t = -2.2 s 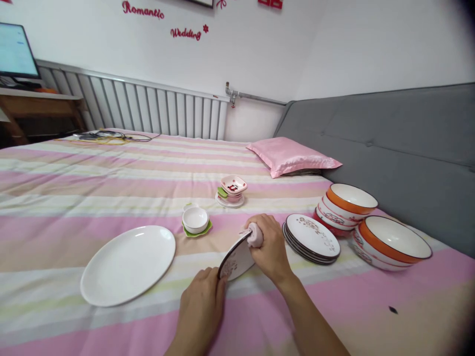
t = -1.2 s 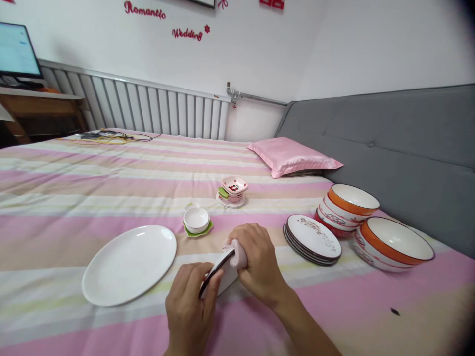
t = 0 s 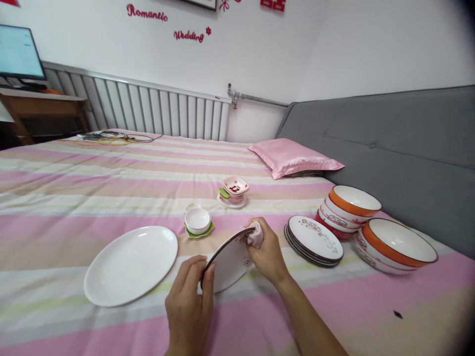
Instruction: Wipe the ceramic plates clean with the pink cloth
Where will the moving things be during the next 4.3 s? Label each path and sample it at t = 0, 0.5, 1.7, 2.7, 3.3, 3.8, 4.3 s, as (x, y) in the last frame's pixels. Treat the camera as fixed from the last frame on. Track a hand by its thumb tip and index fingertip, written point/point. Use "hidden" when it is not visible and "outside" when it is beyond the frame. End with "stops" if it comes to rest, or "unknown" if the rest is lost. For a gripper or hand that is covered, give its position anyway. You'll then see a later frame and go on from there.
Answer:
pink cloth: (255, 234) (252, 240) (247, 245) (250, 241) (261, 231) (252, 238) (259, 232)
left hand: (210, 268)/(212, 265) (225, 272)/(218, 260) (217, 270)/(215, 270) (213, 269)/(210, 269) (219, 274)/(217, 292) (206, 265)/(204, 267) (218, 269)/(210, 267)
right hand: (252, 244)/(246, 229) (256, 248)/(244, 236) (252, 252)/(239, 241) (251, 249)/(241, 237) (259, 237)/(253, 228) (250, 246)/(244, 234) (256, 241)/(252, 230)

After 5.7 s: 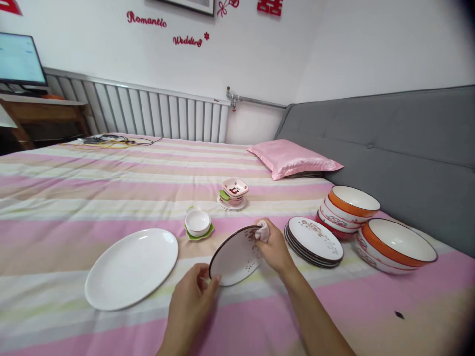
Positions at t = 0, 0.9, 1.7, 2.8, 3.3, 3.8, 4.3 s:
dark-rimmed floral ceramic plate: (235, 256) (227, 266) (225, 265) (227, 264) (233, 263) (233, 254) (224, 262)
pink cloth: (262, 232) (251, 243) (255, 239) (257, 236) (258, 234) (264, 231) (261, 236)
left hand: (217, 275)/(213, 277) (214, 270)/(211, 268) (209, 268)/(206, 272) (210, 269)/(208, 276) (224, 274)/(216, 270) (212, 267)/(207, 282) (199, 269)/(196, 279)
right hand: (259, 241)/(254, 229) (255, 253)/(242, 239) (253, 250)/(246, 238) (254, 246)/(248, 235) (257, 245)/(250, 235) (258, 240)/(255, 229) (255, 248)/(251, 234)

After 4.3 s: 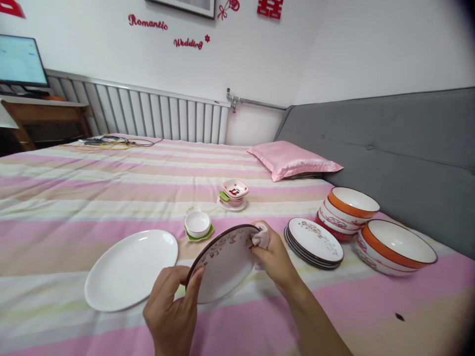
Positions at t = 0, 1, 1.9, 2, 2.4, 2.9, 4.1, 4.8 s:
dark-rimmed floral ceramic plate: (223, 263) (234, 264) (229, 273) (229, 273) (229, 261) (239, 288) (237, 295) (237, 295)
pink cloth: (260, 237) (261, 234) (250, 248) (250, 248) (270, 231) (266, 230) (221, 285) (229, 299)
left hand: (199, 271)/(196, 281) (215, 282)/(212, 296) (223, 277)/(222, 262) (223, 277)/(229, 274) (206, 280)/(217, 259) (224, 304)/(246, 281) (208, 269)/(206, 274) (213, 276)/(214, 268)
right hand: (254, 250)/(251, 235) (260, 247)/(253, 235) (257, 260)/(240, 247) (257, 261)/(239, 247) (264, 241)/(258, 218) (259, 233)/(258, 217) (208, 309)/(196, 303) (233, 316)/(224, 309)

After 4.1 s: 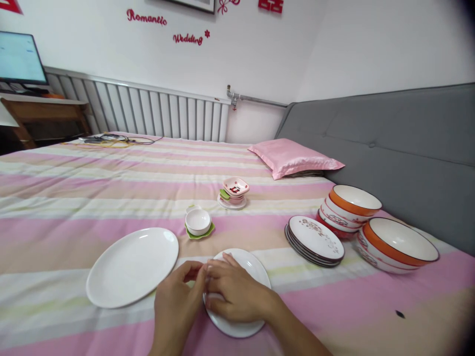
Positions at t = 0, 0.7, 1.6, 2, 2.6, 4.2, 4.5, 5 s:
dark-rimmed floral ceramic plate: (237, 293) (237, 292) (237, 289) (236, 294) (234, 297) (241, 286) (248, 289) (230, 264)
pink cloth: (221, 282) (229, 296) (253, 299) (256, 298) (248, 277) (204, 263) (217, 267) (194, 263)
left hand: (208, 266)/(206, 271) (213, 274)/(215, 266) (249, 322)/(262, 281) (253, 318)/(264, 278) (249, 292)/(250, 257) (211, 255)/(204, 243) (224, 264)/(214, 247) (196, 251)/(190, 242)
right hand: (208, 306)/(196, 300) (234, 313)/(225, 306) (252, 245)/(250, 254) (251, 246)/(258, 259) (240, 242)/(248, 255) (240, 247)/(246, 262) stops

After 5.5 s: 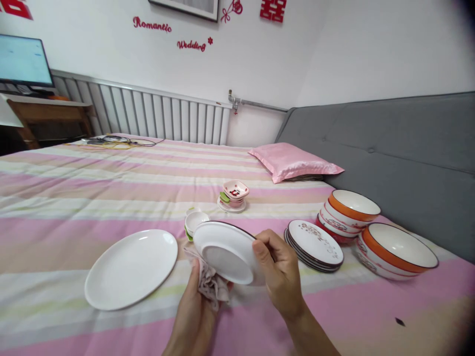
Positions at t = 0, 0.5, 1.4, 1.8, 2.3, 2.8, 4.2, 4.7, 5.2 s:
dark-rimmed floral ceramic plate: (229, 253) (229, 254) (228, 261) (231, 279) stops
pink cloth: (210, 281) (230, 290) (210, 271) (201, 262) (224, 264) (237, 246) (242, 251) (216, 272) (240, 294)
left hand: (204, 259)/(214, 251) (227, 268)/(240, 262) unknown
right hand: (255, 242)/(256, 258) (245, 251)/(247, 265) (216, 274)/(223, 277) (223, 277)/(225, 245) (224, 259)/(229, 245) (241, 251)/(240, 242) (245, 257)/(235, 253) (222, 281)/(205, 271) (253, 297)/(233, 295)

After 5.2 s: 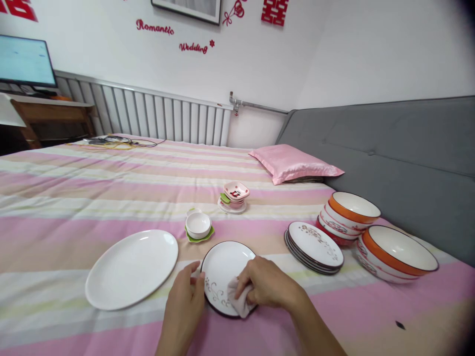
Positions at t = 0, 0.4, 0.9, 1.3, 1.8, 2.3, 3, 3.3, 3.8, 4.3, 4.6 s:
pink cloth: (240, 296) (248, 260) (223, 259) (220, 285) (238, 305) (243, 309) stops
right hand: (253, 298)/(233, 297) (255, 262)/(240, 262) (229, 269)/(210, 261) (233, 291)/(213, 298) (244, 297)/(228, 309) (244, 300)/(235, 309) stops

